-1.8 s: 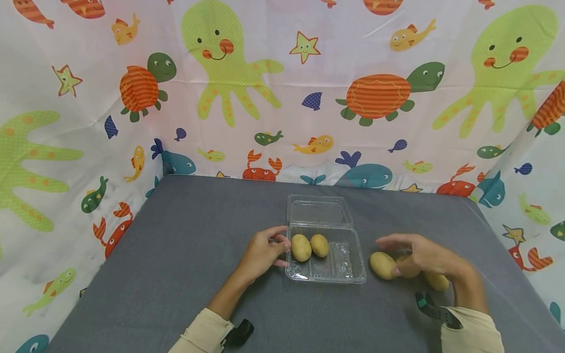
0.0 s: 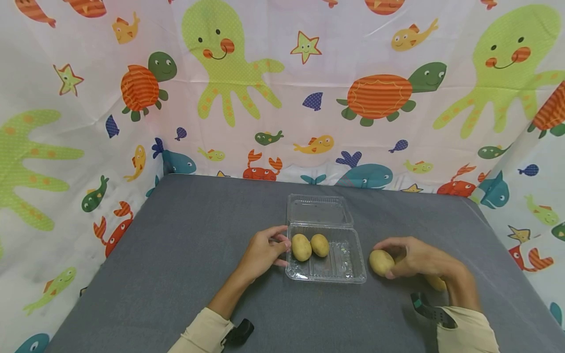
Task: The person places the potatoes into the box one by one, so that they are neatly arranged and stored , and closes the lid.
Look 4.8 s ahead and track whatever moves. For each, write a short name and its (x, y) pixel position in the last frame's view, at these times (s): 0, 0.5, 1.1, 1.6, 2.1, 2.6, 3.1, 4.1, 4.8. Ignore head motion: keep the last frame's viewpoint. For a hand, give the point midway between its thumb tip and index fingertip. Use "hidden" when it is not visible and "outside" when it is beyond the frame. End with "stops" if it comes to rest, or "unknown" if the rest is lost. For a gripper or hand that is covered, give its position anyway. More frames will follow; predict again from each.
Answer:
yellow oval potato: (382, 263) (381, 248) (381, 236) (376, 233) (370, 233) (363, 235) (357, 236) (346, 242) (343, 247)
right hand: (379, 261) (379, 245) (379, 234) (374, 230) (368, 230) (361, 232) (356, 235) (345, 240) (342, 243)

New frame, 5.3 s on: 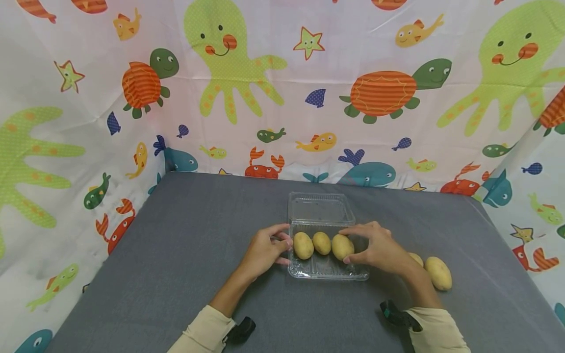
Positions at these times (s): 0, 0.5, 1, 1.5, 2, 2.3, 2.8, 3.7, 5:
right hand: (342, 245) (341, 246) (341, 244) (344, 241) (349, 236) (353, 234) (367, 226) (386, 225) (420, 242)

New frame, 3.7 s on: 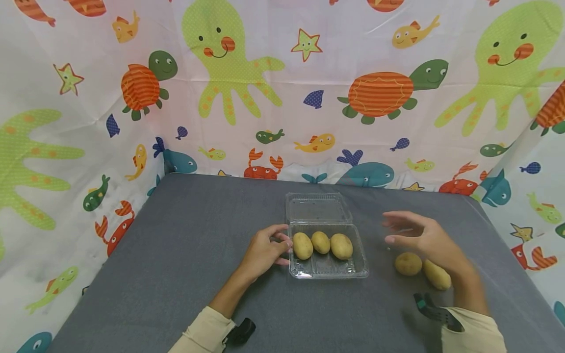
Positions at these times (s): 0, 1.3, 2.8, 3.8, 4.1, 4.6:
long yellow potato: (436, 275) (436, 275) (440, 271) (440, 270) (440, 266) (433, 249)
right hand: (384, 225) (418, 242) (437, 256) (436, 265) (435, 261) (431, 243)

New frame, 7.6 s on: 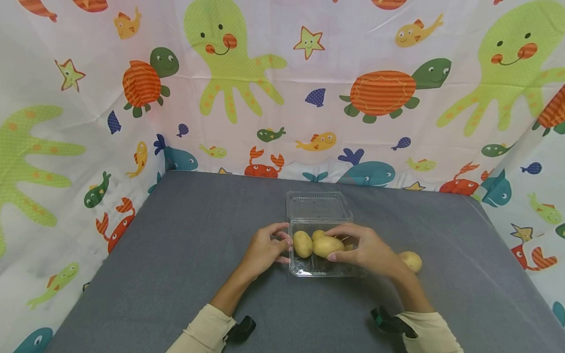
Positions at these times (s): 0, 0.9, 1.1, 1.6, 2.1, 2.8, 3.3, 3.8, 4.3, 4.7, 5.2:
long yellow potato: (328, 247) (314, 256) (313, 257) (311, 261) stops
right hand: (327, 245) (312, 254) (311, 255) (310, 258) (310, 258) (312, 259) (313, 260) (321, 252) (338, 241) (356, 232) (373, 230)

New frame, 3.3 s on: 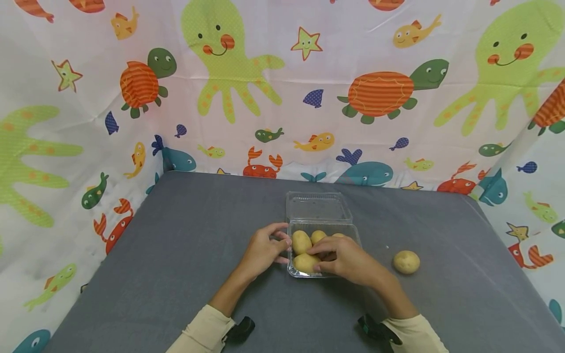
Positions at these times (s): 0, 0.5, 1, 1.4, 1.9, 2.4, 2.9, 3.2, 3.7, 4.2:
right hand: (311, 261) (319, 252) (336, 241) (354, 232) (371, 230) (388, 233) (395, 239) (398, 242) (400, 250) (401, 258)

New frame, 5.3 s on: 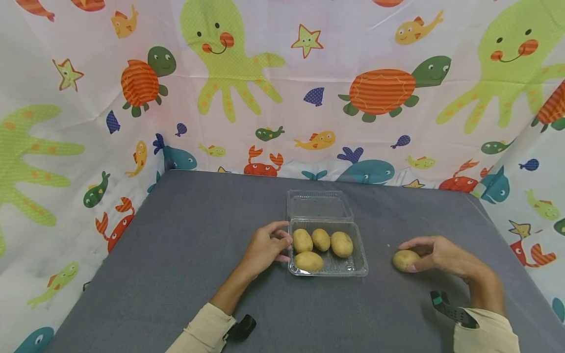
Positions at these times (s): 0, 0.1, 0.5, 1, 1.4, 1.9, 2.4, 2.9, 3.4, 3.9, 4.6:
round brownish potato: (406, 261) (405, 260) (402, 255) (395, 244) (390, 240) (383, 235) (376, 237) (366, 241) (353, 249) (347, 253) (337, 262)
right hand: (402, 256) (401, 255) (397, 250) (391, 241) (386, 236) (379, 231) (373, 234) (361, 239) (350, 248) (344, 250) (343, 258)

